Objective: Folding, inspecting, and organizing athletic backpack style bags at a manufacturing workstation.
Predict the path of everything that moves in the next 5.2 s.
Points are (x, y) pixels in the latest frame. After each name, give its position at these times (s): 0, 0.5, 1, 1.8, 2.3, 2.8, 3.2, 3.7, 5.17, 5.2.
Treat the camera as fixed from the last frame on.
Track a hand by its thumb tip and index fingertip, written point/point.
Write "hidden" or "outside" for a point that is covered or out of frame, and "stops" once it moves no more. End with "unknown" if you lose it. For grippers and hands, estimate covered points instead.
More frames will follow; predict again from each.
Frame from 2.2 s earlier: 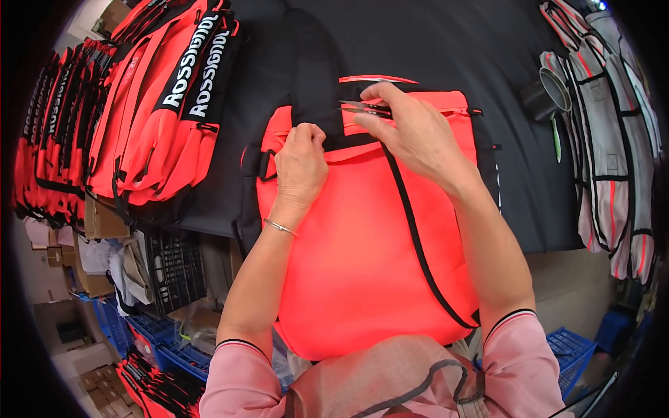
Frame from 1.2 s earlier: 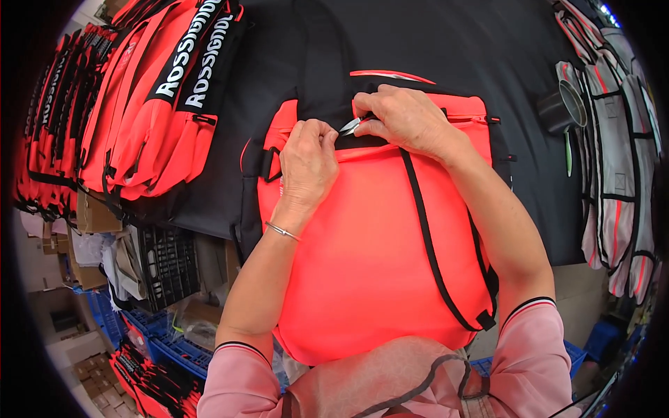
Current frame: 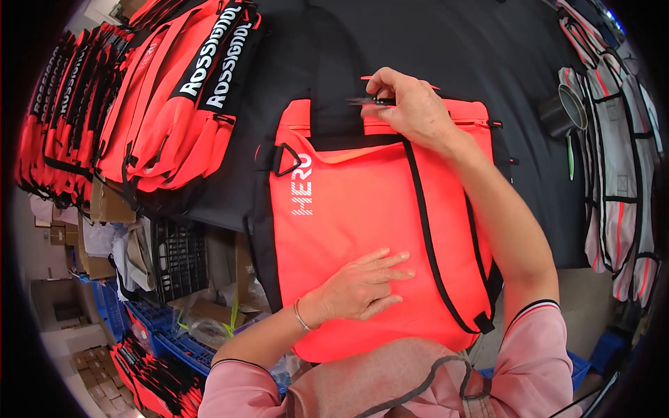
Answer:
neon red HERO backpack with black straps: (378, 222) (381, 221) (375, 225) (373, 239) (369, 239) (363, 241) (363, 242) (363, 242) (354, 239) (354, 239)
black-handled thread snips: (374, 101) (369, 187) (364, 208) (338, 191) (319, 186) (340, 159) (339, 170) (311, 163) (318, 159) (318, 159)
left hand: (394, 294)/(377, 292) (299, 125)/(264, 100) (292, 160)/(276, 123) (289, 175)/(294, 148) (289, 177)/(293, 151) (288, 174)/(292, 153) (282, 178)/(289, 161) (282, 171)/(288, 153) stops
right hand: (364, 121)/(372, 106) (364, 179)/(364, 169) (355, 194)/(350, 181) (330, 171)/(331, 163) (324, 156)/(324, 153) (336, 170)/(350, 148) (333, 178)/(349, 168) (314, 164)/(300, 140) (317, 166)/(323, 151) (316, 167)/(323, 152)

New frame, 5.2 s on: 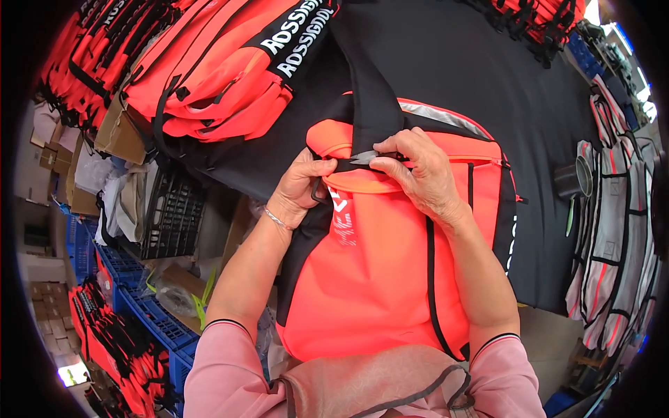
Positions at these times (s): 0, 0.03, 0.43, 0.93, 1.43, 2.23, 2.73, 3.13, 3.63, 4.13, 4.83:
neon red HERO backpack with black straps: (392, 238) (392, 238) (393, 243) (414, 264) (401, 255) (392, 255) (402, 245) (405, 235) (445, 277) (426, 253) (409, 246)
black-handled thread snips: (378, 157) (378, 157) (402, 165) (422, 171) (437, 244) (435, 214) (449, 79) (438, 78) (465, 182) (464, 228) (434, 287)
left hand: (330, 161)/(341, 145) (332, 160)/(342, 144) (331, 156)/(340, 135) (360, 145)/(367, 119) (350, 129)/(328, 101) (290, 121)/(307, 110) (388, 218)/(398, 184) (372, 156)/(370, 136) outside (413, 277)/(424, 253) (396, 284)/(403, 275)
right hand: (375, 163)/(385, 151) (374, 163)/(385, 151) (393, 174)/(400, 157) (413, 161)/(416, 165) (413, 258)/(411, 249) (401, 217)/(415, 219) (432, 84)/(428, 91) (419, 76)/(426, 92) (445, 164)/(443, 155) (431, 231)/(440, 239) (431, 291)/(440, 284)

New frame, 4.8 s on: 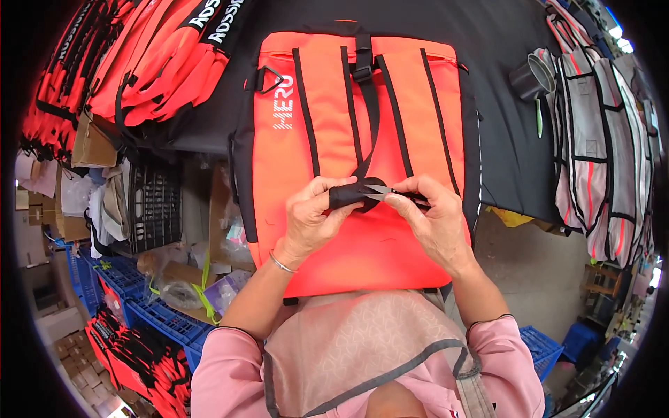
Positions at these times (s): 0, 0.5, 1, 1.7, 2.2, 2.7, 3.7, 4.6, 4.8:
neon red HERO backpack with black straps: (355, 157) (358, 156) (358, 160) (393, 159) (375, 165) (362, 169) (359, 167) stops
black-handled thread snips: (393, 194) (389, 199) (389, 200) (341, 228) (437, 229) (427, 154) (405, 233) (403, 235) (400, 241)
left hand: (356, 201)/(359, 189) (358, 204)/(362, 193) (358, 209)/(361, 196) (323, 231)/(328, 229) (373, 197)/(373, 187) (386, 233)/(389, 212) (358, 233)/(356, 228) (359, 246)/(358, 237) (358, 244)/(353, 243)
right hand: (390, 199)/(399, 191) (383, 200)/(397, 197) (384, 200)/(395, 196) (348, 226)/(342, 213) (412, 216)/(405, 208) (402, 157)/(410, 152) (402, 239)/(415, 220) (399, 242)/(411, 224) (400, 248)/(407, 233)

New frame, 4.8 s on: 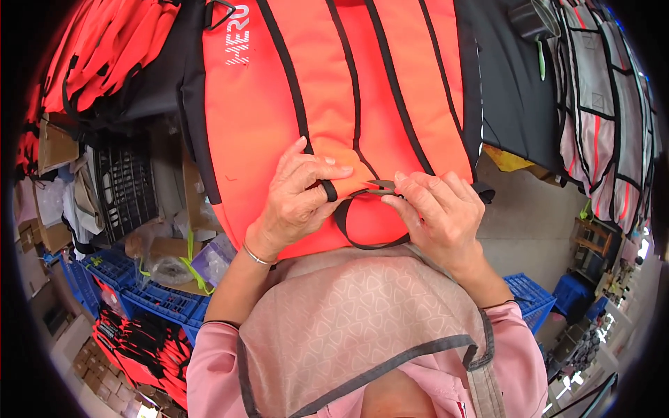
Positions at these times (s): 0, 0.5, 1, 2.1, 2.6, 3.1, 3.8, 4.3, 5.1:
black-handled thread snips: (393, 189) (401, 175) (410, 160) (393, 173) (406, 152) (395, 157) (413, 153) (409, 158) (382, 167)
left hand: (343, 194)/(336, 193) (340, 195)/(344, 188) (349, 194)/(352, 177) (351, 195)/(347, 179) (352, 176)/(346, 170) (355, 164)/(350, 160) (355, 166)/(351, 160) (353, 166)/(347, 162) (349, 176)/(351, 166)

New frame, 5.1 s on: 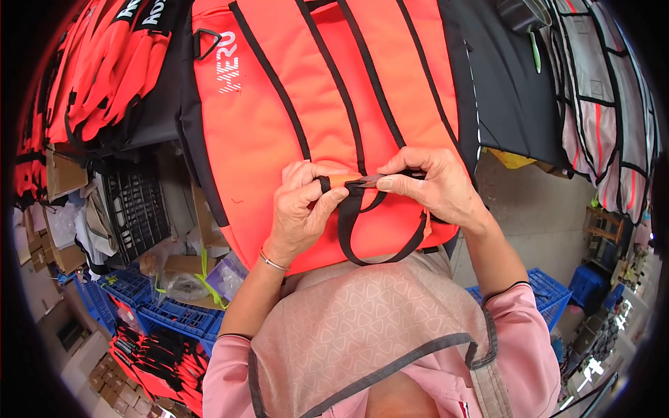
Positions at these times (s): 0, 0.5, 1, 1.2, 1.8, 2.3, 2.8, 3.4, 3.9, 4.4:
black-handled thread snips: (380, 180) (382, 178) (403, 230) (383, 256) (483, 145) (361, 90) (378, 212) (393, 209) (377, 224) (382, 218)
left hand: (348, 191)/(350, 182) (351, 193)/(353, 182) (352, 167)/(348, 171) (349, 151)/(346, 158) (347, 162)/(340, 170) (357, 180)/(347, 193) (354, 174)/(361, 183) (360, 176)/(355, 190) (361, 175)/(339, 198) (366, 172)/(350, 193)
right hand: (382, 184)/(382, 179) (382, 181)/(385, 182) (362, 250)/(384, 208) (368, 269)/(369, 234) (455, 138)/(454, 129) (374, 91)/(366, 82) (383, 197)/(365, 189) (378, 213)/(377, 211) (387, 203)/(367, 194) (378, 201)/(373, 189)

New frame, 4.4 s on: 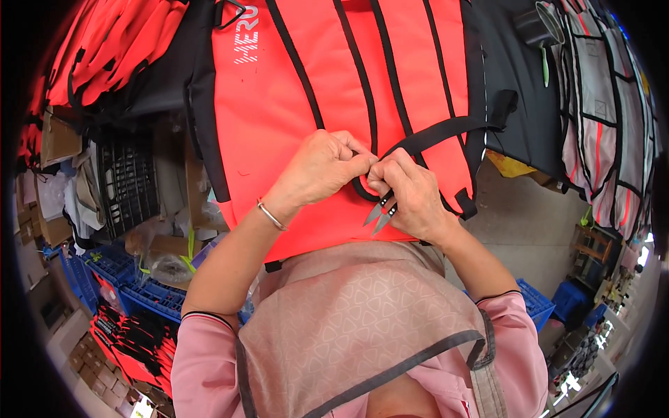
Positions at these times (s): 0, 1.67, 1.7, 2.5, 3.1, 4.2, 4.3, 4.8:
black-handled thread snips: (385, 208) (382, 218) (381, 219) (370, 216) (376, 242) (374, 209) (372, 211) (406, 211)
right hand: (382, 191)/(379, 178) (381, 195)/(369, 185) (381, 196)/(369, 186) (372, 184)/(372, 175) (353, 230)/(353, 229) (369, 185)/(371, 175) (358, 204)/(358, 192) (372, 199)/(384, 193)

